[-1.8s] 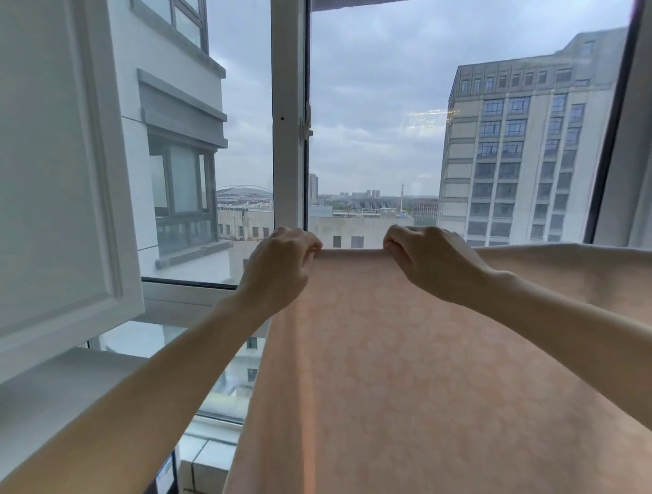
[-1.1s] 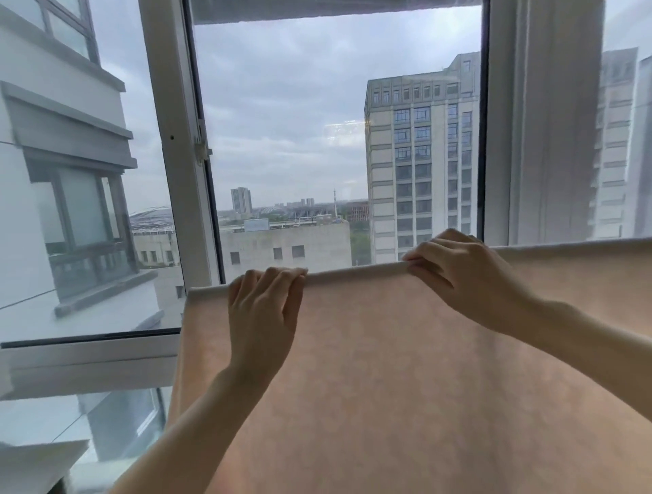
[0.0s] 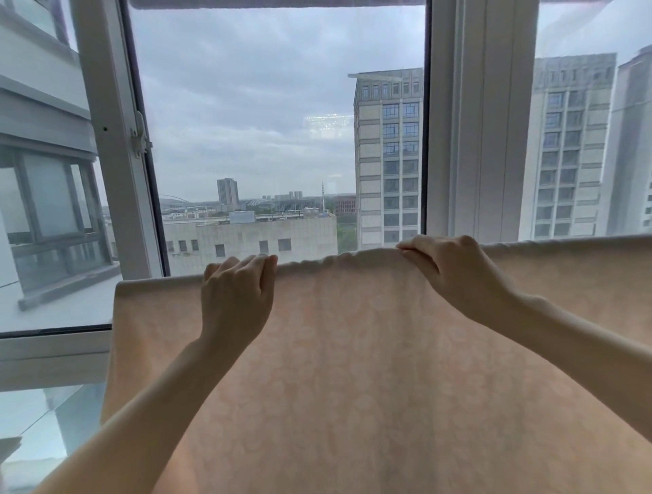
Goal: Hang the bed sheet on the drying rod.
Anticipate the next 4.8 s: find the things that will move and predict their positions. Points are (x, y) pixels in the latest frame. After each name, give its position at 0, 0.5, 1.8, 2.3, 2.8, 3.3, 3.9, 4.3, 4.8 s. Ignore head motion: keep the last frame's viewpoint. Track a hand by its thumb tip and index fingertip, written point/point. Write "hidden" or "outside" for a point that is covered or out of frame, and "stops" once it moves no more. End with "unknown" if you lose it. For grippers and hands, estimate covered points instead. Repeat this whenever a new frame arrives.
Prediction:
peach patterned bed sheet: (407, 367) (408, 374) (458, 376) (479, 375) (503, 370) (514, 373) (556, 370) (555, 363) (596, 353)
left hand: (269, 255)/(268, 276) (280, 268)/(282, 257) (384, 274)/(382, 249) (438, 275)/(426, 243) (440, 269)/(429, 243) (441, 267)/(436, 241) (458, 260)/(449, 244) (482, 266)/(466, 237) (572, 270)/(563, 237)
right hand: (403, 249)/(396, 245) (434, 235)/(430, 237) (481, 234)/(483, 241) (500, 241)/(498, 244) (537, 239)/(544, 242) (606, 232)/(608, 238) (588, 238)/(592, 239) (609, 220)/(615, 227) (633, 231)/(637, 236)

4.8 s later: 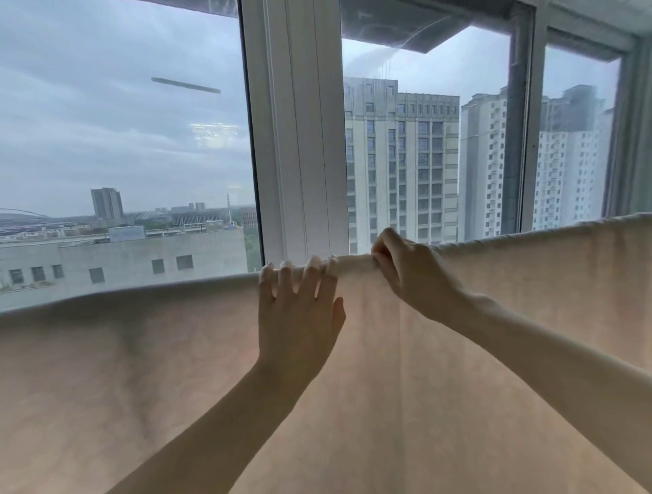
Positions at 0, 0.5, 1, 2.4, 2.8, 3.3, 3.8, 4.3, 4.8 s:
peach patterned bed sheet: (346, 377) (365, 369) (376, 361) (471, 343) (467, 342) (481, 340) (490, 335) (486, 333) (515, 333)
left hand: (330, 294)/(323, 261) (339, 286)/(330, 259) (365, 289)/(359, 255) (425, 277)/(398, 246) (452, 278)/(423, 246) (485, 272)/(459, 241) (499, 272)/(477, 237) (499, 267)/(485, 231) (529, 260)/(518, 228)
right hand: (375, 252)/(379, 256) (405, 255)/(405, 253) (428, 236)/(428, 243) (493, 231)/(490, 236) (501, 222)/(495, 225) (507, 227)/(505, 231) (526, 231)/(520, 231) (548, 217)/(540, 217) (548, 222)/(546, 223)

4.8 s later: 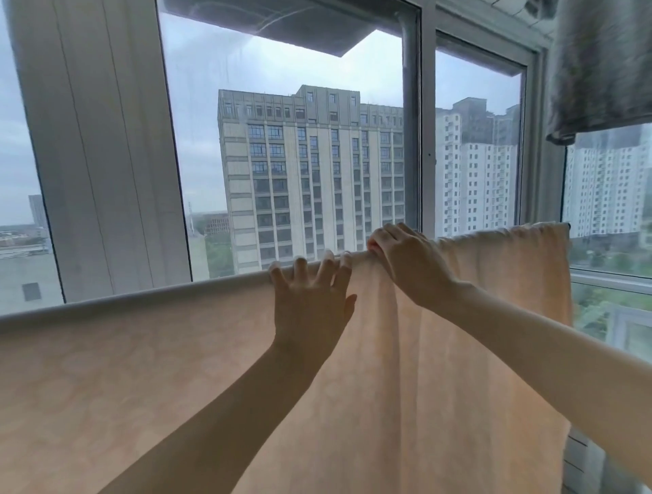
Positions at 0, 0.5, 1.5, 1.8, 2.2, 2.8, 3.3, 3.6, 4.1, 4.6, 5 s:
peach patterned bed sheet: (321, 397) (356, 376) (389, 357) (387, 356) (395, 354) (413, 345) (416, 339) (422, 329) (436, 324) (473, 317) (471, 323)
left hand: (349, 296)/(336, 254) (358, 292)/(337, 253) (396, 283)/(372, 249) (392, 281)/(369, 247) (416, 279)/(397, 244) (424, 277)/(405, 244) (426, 273)/(406, 241) (427, 272)/(408, 242) (439, 264)/(419, 241) (480, 259)/(447, 243) (475, 258)/(442, 242)
right hand: (374, 246)/(374, 246) (405, 248)/(404, 249) (423, 240)/(420, 237) (421, 235)/(421, 236) (426, 238)/(426, 241) (444, 231)/(439, 237) (473, 225)/(462, 221) (447, 231)/(443, 236) (478, 217)/(473, 222) (483, 220)/(477, 225) (491, 231)/(488, 232)

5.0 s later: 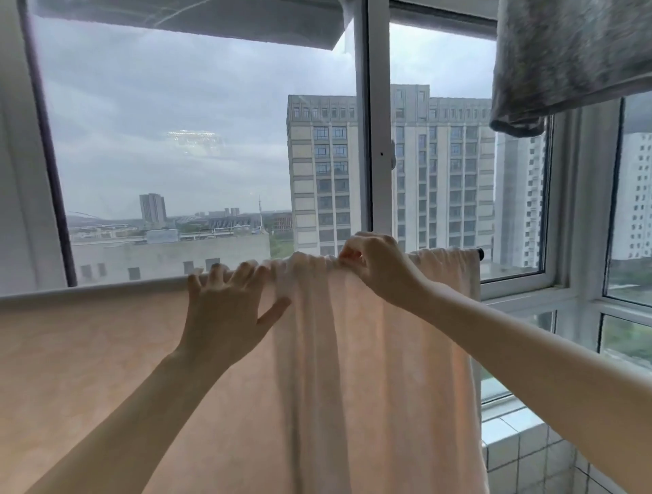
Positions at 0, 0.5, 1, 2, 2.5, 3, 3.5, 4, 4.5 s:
peach patterned bed sheet: (260, 387) (267, 377) (260, 379) (333, 367) (365, 368) (379, 366) (395, 362) (383, 364) (435, 365)
left hand: (287, 298)/(263, 272) (292, 295)/(264, 272) (289, 294)/(258, 273) (365, 285)/(341, 263) (397, 285)/(365, 267) (401, 278)/(368, 267) (390, 274)/(375, 263) (406, 272)/(375, 260) (468, 279)/(436, 253)
right hand: (338, 260)/(342, 260) (422, 239)/(417, 242) (336, 263)/(334, 259) (379, 250)/(377, 249) (435, 258)/(432, 252) (490, 231)/(491, 236) (451, 251)/(443, 244) (475, 233)/(469, 235) (492, 260)/(487, 263)

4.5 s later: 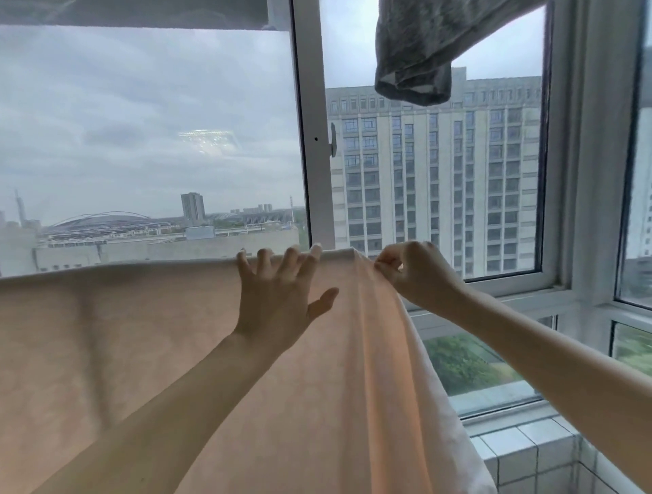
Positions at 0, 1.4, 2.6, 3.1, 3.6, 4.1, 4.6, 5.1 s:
peach patterned bed sheet: (275, 392) (281, 417) (180, 446) (161, 423) (156, 398) (121, 400) (14, 429) outside
left hand: (331, 287)/(308, 253) (363, 272)/(347, 246) (236, 258)/(238, 255) (216, 225)/(218, 233) (211, 234)/(215, 233) (117, 279)/(127, 266) outside outside
right hand: (377, 262)/(374, 265) (358, 333)/(375, 338) (311, 266)/(310, 250) (305, 218)/(305, 225) (312, 222)/(308, 229) (229, 264)/(231, 260) (47, 279)/(63, 268) (8, 242)/(18, 249)

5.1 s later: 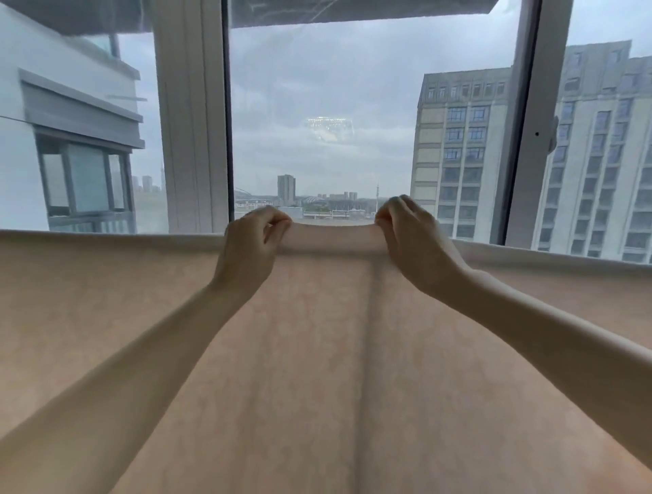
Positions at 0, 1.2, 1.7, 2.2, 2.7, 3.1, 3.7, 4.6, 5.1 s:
peach patterned bed sheet: (326, 367) (239, 352) (121, 346) (98, 348) (78, 341) (89, 335) (37, 325) outside outside
left hand: (288, 220)/(290, 225) (172, 244)/(180, 233) (73, 246)/(83, 231) (69, 233)/(73, 234) (43, 220)/(44, 229) (58, 240)/(63, 234) outside outside outside
right hand: (379, 215)/(379, 221) (269, 260)/(263, 238) (155, 237)/(170, 242) (157, 234)/(168, 240) (149, 223)/(161, 227) (153, 251)/(151, 246) (45, 233)/(63, 234) outside/(7, 232) outside

